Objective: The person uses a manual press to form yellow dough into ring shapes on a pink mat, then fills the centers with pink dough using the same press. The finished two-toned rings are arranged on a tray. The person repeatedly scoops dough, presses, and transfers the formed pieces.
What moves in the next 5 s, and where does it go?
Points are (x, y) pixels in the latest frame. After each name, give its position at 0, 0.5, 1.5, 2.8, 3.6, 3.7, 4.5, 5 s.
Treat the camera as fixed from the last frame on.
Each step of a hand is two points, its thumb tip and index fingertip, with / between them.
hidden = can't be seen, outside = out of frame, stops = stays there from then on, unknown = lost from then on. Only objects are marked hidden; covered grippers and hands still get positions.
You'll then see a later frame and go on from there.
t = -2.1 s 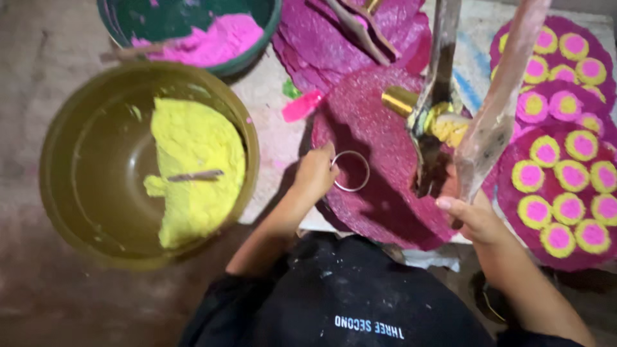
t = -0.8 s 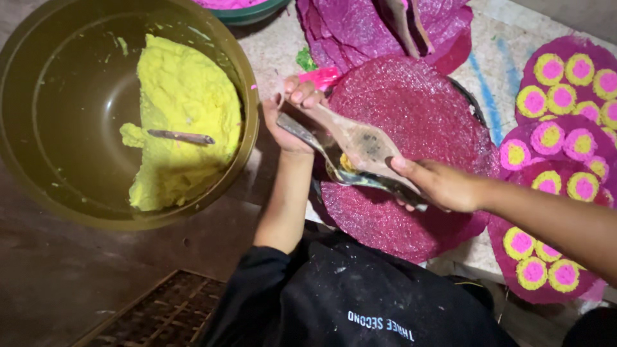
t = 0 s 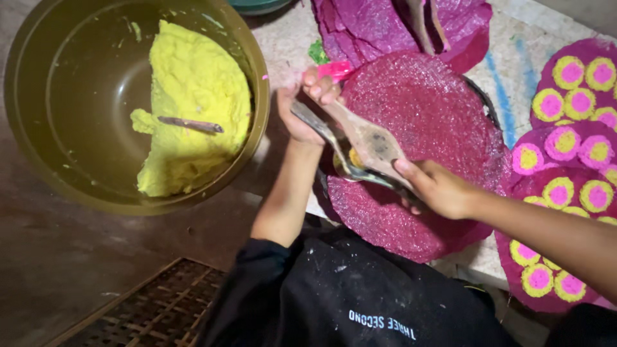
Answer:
wooden dough press with brass nozzle: (366, 154) (481, 159) (492, 185) (484, 182) (497, 184) (499, 186) (514, 192) (485, 171)
white ring mold: (349, 166) (351, 165) (353, 165) (350, 161) (355, 139) (355, 139) (353, 139) (359, 141)
round dark pink mat on tray: (416, 156) (416, 156) (416, 156) (416, 156) (414, 142) (415, 143) stops
left hand: (290, 88)/(307, 89) (351, 192)/(352, 129) (369, 169)/(367, 165) (355, 188)/(348, 129) (318, 159)/(312, 133) (321, 163)/(310, 133) (374, 178)/(386, 171) (354, 165)/(356, 161)
right hand: (400, 160)/(402, 196) (535, 205)/(474, 189) (532, 241)/(460, 210) (521, 236)/(457, 205) (528, 240)/(460, 212) (529, 241)/(461, 210) (541, 245)/(475, 211) (515, 224)/(454, 198)

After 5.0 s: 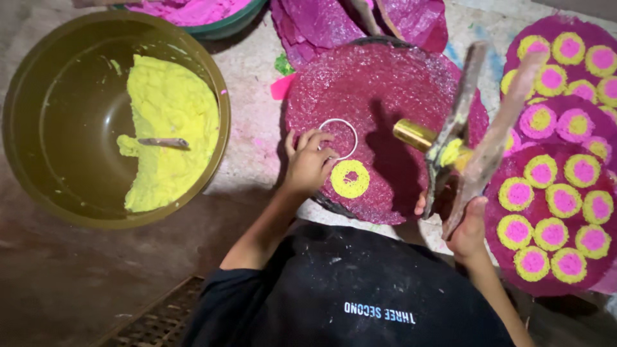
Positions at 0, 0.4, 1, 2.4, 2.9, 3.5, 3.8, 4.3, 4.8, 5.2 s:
wooden dough press with brass nozzle: (455, 154) (368, 152) (351, 137) (480, 156) (362, 217) (247, 288) (115, 225) (32, 188) (62, 176) (47, 165)
white ring mold: (336, 139) (333, 151) hidden (348, 122) (340, 100) stops
wooden spatula with yellow dough on its tip: (164, 143) (164, 143) (164, 143) (164, 143) (164, 143) (164, 143) (164, 143) (164, 147) (165, 153) (165, 157)
left hand: (335, 163)/(337, 159) (276, 91)/(314, 84) (278, 97)/(290, 100) (346, 148)/(344, 86) (355, 219)/(358, 188) (215, 272)/(230, 258) (143, 237)/(150, 218) (55, 188)/(43, 177) (90, 173)/(84, 163) (83, 169)/(75, 160)
right hand: (487, 203)/(432, 185) (409, 153)/(402, 187) (381, 137)/(397, 164) (520, 193)/(455, 191) (400, 257)/(418, 209) (278, 315)/(305, 273) (168, 136)/(144, 135) (141, 152)/(145, 131) (148, 141)/(156, 135) (184, 152)/(155, 157)

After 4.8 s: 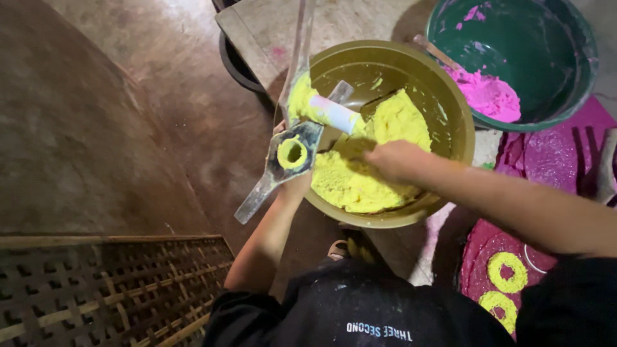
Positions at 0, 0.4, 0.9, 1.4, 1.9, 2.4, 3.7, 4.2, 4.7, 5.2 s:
wooden dough press with brass nozzle: (297, 135) (299, 122) (409, 198) (409, 200) (417, 193) (418, 197) (389, 176) (379, 150) (358, 114) (524, 292)
wooden spatula with yellow dough on its tip: (381, 184) (384, 189) (507, 206) (536, 259) (520, 245) (518, 258) (519, 238) (427, 236) (433, 230) (424, 209)
left hand: (317, 150)/(315, 138) (319, 144)/(313, 131) (418, 207)/(422, 176) (401, 218)/(404, 182) (418, 206)/(425, 178) (417, 203)/(427, 171) (391, 184)/(391, 146) (392, 166)/(390, 132) (376, 129)/(354, 102) (468, 309)/(491, 277)
right hand: (375, 164)/(378, 163) (413, 203)/(384, 185) (553, 232)/(513, 205) (578, 304)/(551, 260) (481, 252)/(470, 223) (487, 261)/(478, 238) (491, 253)/(487, 231) (445, 256)/(429, 226) (436, 235)/(423, 211) outside

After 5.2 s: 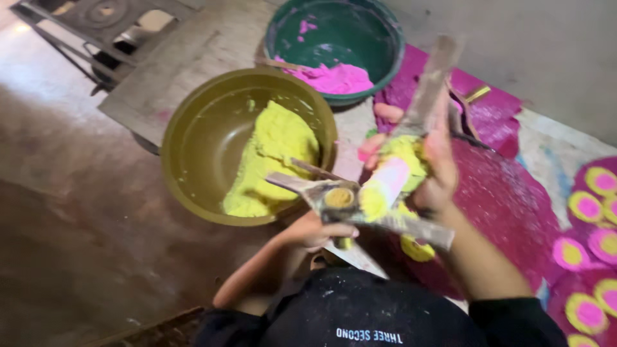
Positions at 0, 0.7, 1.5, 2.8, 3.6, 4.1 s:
wooden dough press with brass nozzle: (371, 193) (466, 254) (545, 286) (509, 257) (451, 210) (432, 209)
round dark pink mat on tray: (463, 217) (463, 217) (444, 224) (454, 211) stops
wooden spatula with yellow dough on its tip: (318, 171) (318, 171) (318, 171) (292, 193) (282, 204) (282, 204)
left hand: (355, 230)/(365, 197) (477, 277)/(483, 265) (387, 216)/(377, 191) (381, 190)/(353, 165) (388, 148)/(402, 145) (377, 149)/(385, 153)
right hand: (439, 140)/(425, 90) (489, 283)/(543, 237) (520, 340)/(516, 318) (503, 311)/(491, 280) (497, 225)/(482, 252) (466, 218)/(470, 264)

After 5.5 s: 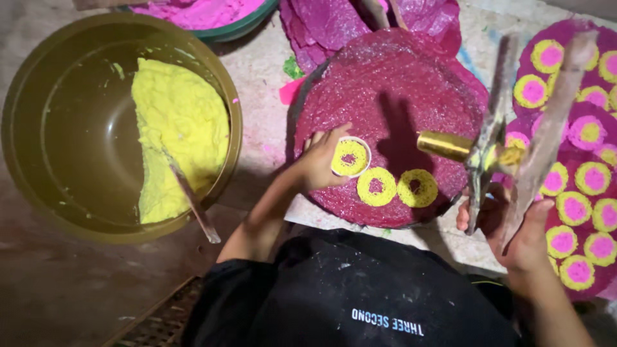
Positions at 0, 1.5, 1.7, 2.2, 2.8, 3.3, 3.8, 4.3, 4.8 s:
wooden dough press with brass nozzle: (501, 156) (377, 163) (362, 134) (362, 133) (368, 143) (472, 158) (464, 184) (378, 287) (201, 281)
white ring mold: (350, 156) (344, 153) (344, 153) (344, 153) (344, 153) (342, 152) (357, 124) (344, 100) (344, 100)
left hand: (351, 184)/(351, 122) (281, 98)/(323, 91) (271, 85)/(294, 87) (288, 87)/(299, 95) (295, 97)/(307, 104) (342, 178)/(342, 114) (378, 175)/(392, 101) (359, 290)/(372, 273) (233, 284)/(244, 265)
right hand: (559, 206)/(471, 193) (416, 162)/(405, 198) (397, 134)/(414, 171) (388, 136)/(405, 159) (403, 146)/(421, 176) (521, 190)/(454, 194) (478, 225)/(456, 231) (449, 323)/(438, 253) (326, 295)/(322, 254)

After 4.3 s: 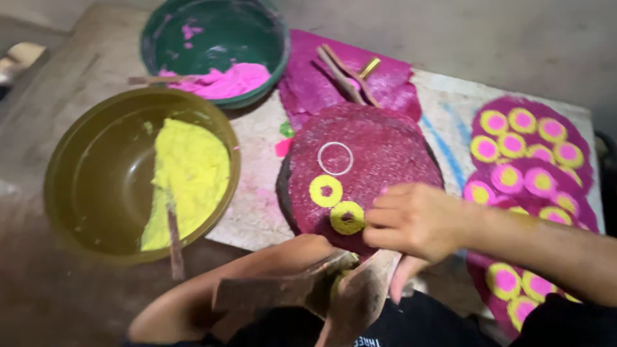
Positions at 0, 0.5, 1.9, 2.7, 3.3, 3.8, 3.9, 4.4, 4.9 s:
wooden dough press with brass nozzle: (342, 287) (193, 280) (61, 217) (141, 198) (128, 204) (127, 200) (107, 198) (124, 185) (67, 175)
wooden spatula with yellow dough on its tip: (174, 239) (174, 239) (200, 199) (230, 170) (254, 156) (248, 165) (208, 169) (212, 175) (211, 193)
left hand: (330, 301)/(343, 288) (219, 296)/(231, 280) (80, 207)/(54, 199) (160, 206)/(143, 183) (140, 199)/(127, 179) (140, 194)/(139, 181) (127, 191)/(120, 175) (142, 192)/(104, 172) (106, 197)/(100, 180)
right hand: (391, 298)/(381, 244) (292, 269)/(291, 240) (207, 203)/(171, 200) (203, 192)/(168, 181) (227, 174)/(202, 165) (222, 193)/(192, 175) (216, 178)/(174, 167) (213, 187)/(193, 174) (182, 177)/(163, 142)

